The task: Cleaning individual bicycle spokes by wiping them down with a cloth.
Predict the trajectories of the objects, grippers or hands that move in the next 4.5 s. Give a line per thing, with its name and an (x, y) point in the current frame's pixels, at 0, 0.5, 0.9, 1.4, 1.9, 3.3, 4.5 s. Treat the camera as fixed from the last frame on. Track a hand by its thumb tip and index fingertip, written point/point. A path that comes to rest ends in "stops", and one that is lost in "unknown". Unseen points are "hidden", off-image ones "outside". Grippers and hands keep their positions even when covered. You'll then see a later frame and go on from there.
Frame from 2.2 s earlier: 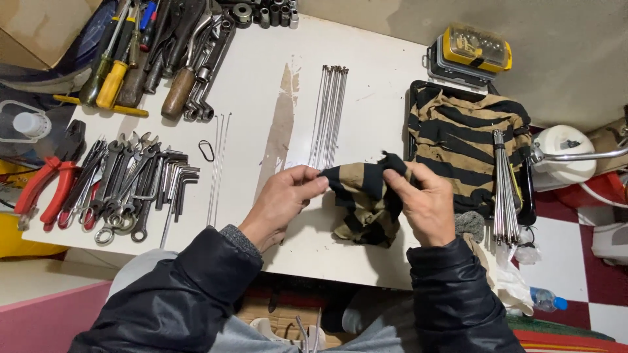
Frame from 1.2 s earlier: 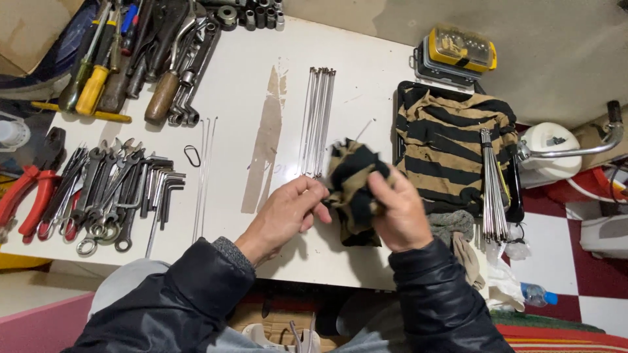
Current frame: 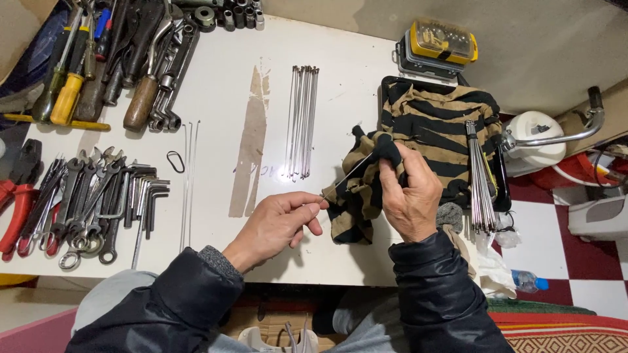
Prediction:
black and tan striped rag: (361, 184) (363, 190) (359, 190) (366, 199) (357, 198) (364, 193) (352, 194)
metal bicycle spoke: (325, 198) (328, 201) (326, 201) (324, 199) (326, 234) (317, 213) (343, 188)
left hand: (315, 206)/(327, 205) (317, 212)/(329, 209) (313, 210)/(326, 212) (312, 207)/(322, 204) (330, 234)/(335, 235) (315, 219)/(321, 215) (315, 220)/(318, 215)
right hand: (385, 156)/(387, 144) (382, 162)/(380, 157) (382, 165)/(377, 151) (385, 173)/(379, 171) (379, 174)/(377, 166) (379, 163)/(381, 165) (362, 166)/(362, 162)

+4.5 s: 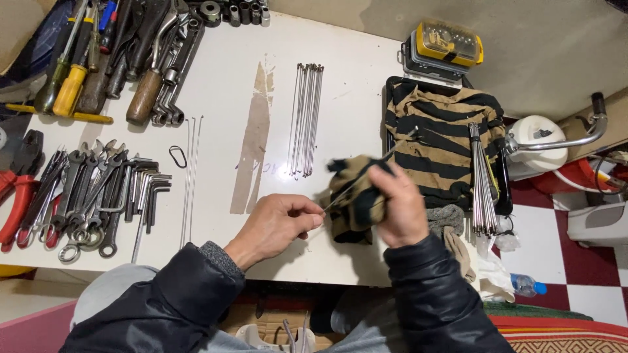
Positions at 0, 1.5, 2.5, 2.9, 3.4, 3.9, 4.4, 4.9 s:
black and tan striped rag: (357, 194) (379, 188) (367, 194) (356, 197) (369, 192) (379, 189) (352, 199) (393, 189)
metal bicycle spoke: (348, 188) (358, 195) (357, 190) (348, 191) (363, 183) (367, 187) (352, 181) (370, 191)
left hand: (319, 220)/(322, 214) (323, 223)/(333, 227) (323, 220)/(330, 221) (321, 221)/(321, 213) (320, 222)/(323, 216) (320, 221)/(327, 221) (319, 220)/(321, 214) (318, 228)/(321, 223)
right hand: (368, 167)/(368, 162) (413, 156)/(407, 145) (387, 163)/(383, 155) (367, 168)/(366, 164) (388, 161)/(386, 155) (410, 155)/(405, 146) (354, 175)/(354, 174) (433, 150)/(432, 147)

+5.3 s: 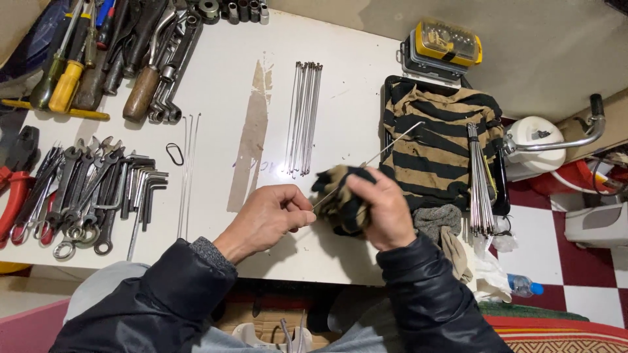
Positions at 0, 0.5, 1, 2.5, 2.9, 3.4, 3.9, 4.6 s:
black and tan striped rag: (342, 198) (387, 186) (339, 201) (365, 190) (341, 206) (333, 231) (337, 198) (380, 188)
metal bicycle spoke: (353, 175) (367, 188) (366, 164) (363, 177) (344, 199) (323, 215) (329, 196) (355, 191)
left hand: (311, 218)/(311, 211) (317, 225)/(320, 225) (315, 210)/(324, 212) (314, 213)/(318, 207) (313, 195)/(318, 199) (309, 188)/(309, 186) (321, 206)/(330, 200) (317, 221)/(324, 216)
right hand: (347, 177)/(348, 174) (424, 147)/(423, 137) (343, 187)/(344, 186) (388, 159)/(385, 152) (339, 193)/(341, 196) (329, 226)/(330, 228) (347, 182)/(336, 174) (409, 146)/(404, 151)

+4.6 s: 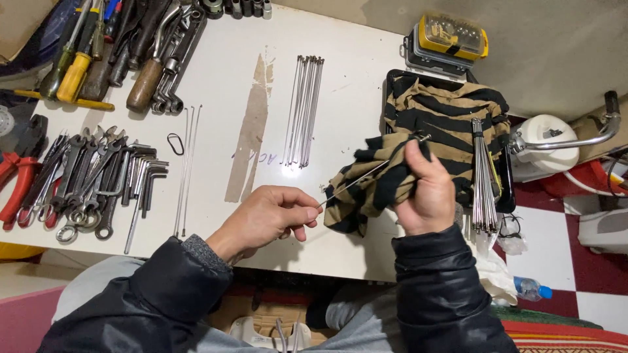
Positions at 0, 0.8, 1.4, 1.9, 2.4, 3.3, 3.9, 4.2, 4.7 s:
black and tan striped rag: (377, 182) (372, 189) (355, 197) (388, 193) (345, 190) (358, 176) (353, 179) (357, 181) (350, 177)
metal bicycle spoke: (351, 185) (385, 170) (392, 153) (377, 198) (351, 168) (345, 184) (356, 185) stops
left hand: (313, 215)/(320, 210) (335, 215)/(341, 211) (340, 204)/(346, 199) (323, 241)/(332, 242) (297, 218)/(299, 216) (305, 228)/(309, 235) (318, 229)/(327, 230) (320, 227)/(328, 231) (323, 227)/(328, 233)
right hand: (407, 140)/(401, 145) (399, 151)/(394, 155) (359, 175)/(360, 181) (439, 135)/(433, 142) (358, 154)/(352, 159) (391, 134)/(382, 133) (390, 140)/(384, 145) (386, 150)/(379, 153) (384, 150)/(392, 143)

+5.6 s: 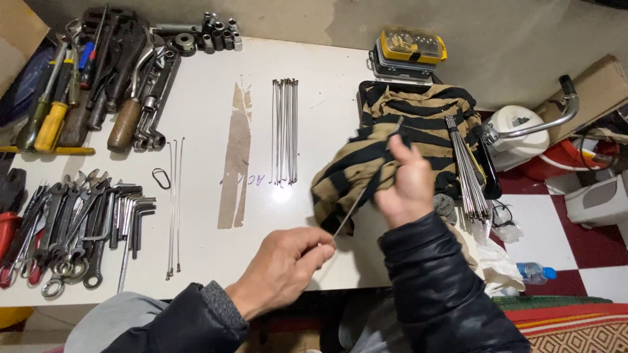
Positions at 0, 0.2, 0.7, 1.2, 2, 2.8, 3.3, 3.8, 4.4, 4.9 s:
black and tan striped rag: (356, 176) (368, 177) (329, 185) (365, 180) (365, 178) (366, 180) (359, 181) (349, 185) (370, 182) (325, 201)
metal bicycle spoke: (356, 202) (363, 204) (340, 170) (358, 205) (359, 212) (359, 215) (353, 204) (352, 187) (358, 202) (323, 163)
left hand: (330, 246)/(333, 258) (332, 250)/(341, 261) (319, 224)/(329, 232) (326, 246)/(336, 258) (336, 261)/(338, 271) (339, 271)/(337, 279) (330, 261)/(326, 264) (328, 250)/(323, 255) (323, 253)/(326, 260) (316, 234)/(314, 232)
right hand: (394, 139)/(387, 130) (413, 134)/(402, 119) (346, 163)/(336, 156) (399, 138)/(397, 133) (400, 139)/(392, 127) (399, 143)/(394, 130) (385, 146)/(383, 138) (365, 156)/(360, 146) (398, 142)/(399, 132) (317, 194)/(318, 192)

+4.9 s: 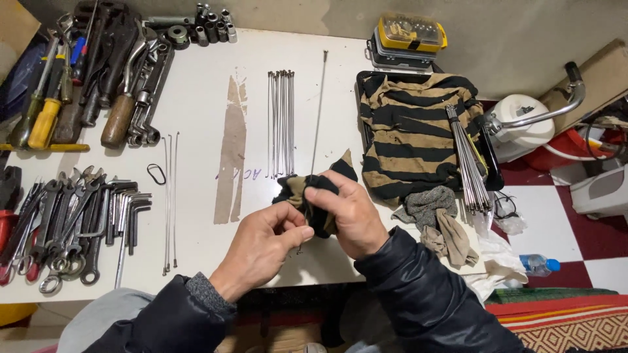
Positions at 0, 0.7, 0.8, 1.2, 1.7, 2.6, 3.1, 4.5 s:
black and tan striped rag: (316, 196) (356, 174) (345, 179) (319, 199) (362, 173) (361, 176) (343, 179) (338, 183)
metal bicycle spoke: (314, 157) (347, 186) (343, 174) (333, 161) (350, 194) (352, 200) (327, 231) (323, 236)
left hand: (309, 230)/(306, 228) (312, 238)/(316, 235) (309, 231)/(312, 226) (309, 223)/(306, 218) (315, 246)/(310, 253) (321, 259)/(331, 260) (322, 250)/(332, 254) (327, 257)/(321, 256)
right hand: (308, 189)/(308, 187) (380, 138)/(382, 135) (355, 147)/(357, 143) (316, 181)/(317, 177) (395, 130)/(391, 125) (384, 136)/(386, 140) (357, 143)/(356, 146) (350, 152)/(350, 149)

